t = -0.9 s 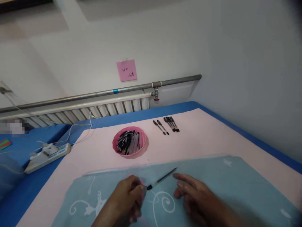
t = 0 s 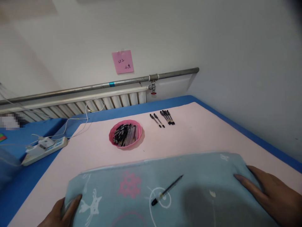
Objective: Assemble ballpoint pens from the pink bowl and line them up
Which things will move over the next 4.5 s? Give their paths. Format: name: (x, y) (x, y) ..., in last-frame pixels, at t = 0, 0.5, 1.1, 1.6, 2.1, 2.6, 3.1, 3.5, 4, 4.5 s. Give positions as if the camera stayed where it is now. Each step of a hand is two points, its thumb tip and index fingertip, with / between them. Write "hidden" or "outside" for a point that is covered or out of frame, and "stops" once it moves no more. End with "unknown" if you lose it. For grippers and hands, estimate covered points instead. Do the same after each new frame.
clear ballpoint pen with black end plug: (167, 190) (167, 190) (169, 177) (158, 126) (161, 130) (161, 130) (160, 132) (160, 131) (160, 131) (166, 130)
light blue patterned cloth: (151, 183) (167, 188) stops

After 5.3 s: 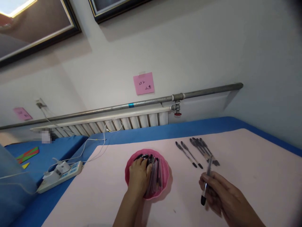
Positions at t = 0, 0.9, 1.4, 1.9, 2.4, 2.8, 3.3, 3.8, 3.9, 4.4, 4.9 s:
clear ballpoint pen with black end plug: (207, 180) (180, 194) (184, 198) (193, 204) (194, 198) (195, 190) stops
black pen grip with metal tip: hidden (164, 168) (171, 174) (180, 180) (183, 174) (191, 169) stops
left hand: (150, 163)/(151, 158) (166, 166)/(162, 160) (171, 168)/(169, 166) (181, 175)/(177, 174) (176, 170)/(173, 165) unknown
right hand: (199, 172)/(204, 186) (181, 202)/(186, 216) (182, 199)/(189, 215) (184, 194)/(192, 210) (185, 189)/(188, 199) (190, 181)/(191, 192) (188, 181)/(191, 193) (187, 182)/(190, 192) (187, 183)/(189, 192) (188, 184)/(185, 184) (189, 184)/(185, 184)

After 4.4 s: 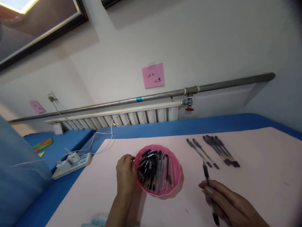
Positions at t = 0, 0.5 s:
left hand: (131, 161)/(136, 158) (137, 168)/(141, 165)

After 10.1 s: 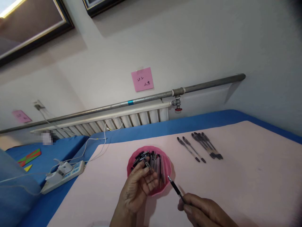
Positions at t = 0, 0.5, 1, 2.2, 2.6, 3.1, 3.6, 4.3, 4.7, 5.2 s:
clear ballpoint pen with black end plug: hidden (185, 204) (184, 205) (199, 205) (197, 205) (198, 204) (198, 208) (199, 204) stops
black pen grip with metal tip: hidden (174, 186) (174, 187) (186, 177) (184, 178) (186, 177) (180, 187) (185, 178) stops
black and clear pen cap: (147, 165) (147, 166) (147, 165) (177, 186) (177, 186) (177, 187) (170, 183) (171, 188) stops
left hand: (150, 168)/(147, 163) (145, 166)/(148, 161) (148, 165)/(145, 160) (178, 191)/(173, 177) (177, 189)/(172, 177) (177, 191)/(171, 180) (172, 187)/(167, 176) stops

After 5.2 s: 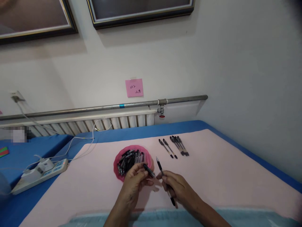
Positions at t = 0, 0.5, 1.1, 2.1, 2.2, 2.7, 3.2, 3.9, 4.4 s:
clear ballpoint pen with black end plug: (166, 182) (165, 182) (165, 183) (164, 183) (165, 183) (164, 183) (164, 180) (159, 184) (160, 182)
black pen grip with metal tip: (159, 165) (159, 166) (158, 167) (157, 167) (158, 166) (157, 167) (158, 166) (150, 175) (151, 176)
black and clear pen cap: (149, 171) (149, 171) (149, 171) (147, 170) (147, 171) (144, 171) (140, 170) (138, 168) (143, 171)
left hand: (149, 170)/(147, 164) (149, 169)/(147, 163) (149, 169)/(147, 163) (147, 169)/(145, 162) (146, 169)/(145, 162) (146, 170)/(146, 163) (140, 162)/(141, 163) (135, 159)/(136, 162) (139, 161)/(144, 163)
right hand: (164, 176)/(161, 182) (163, 177)/(159, 183) (163, 178)/(157, 184) (163, 178)/(161, 186) (163, 178)/(159, 184) (163, 179)/(157, 183) (162, 176)/(155, 177) (156, 184)/(151, 187) (157, 181)/(151, 184)

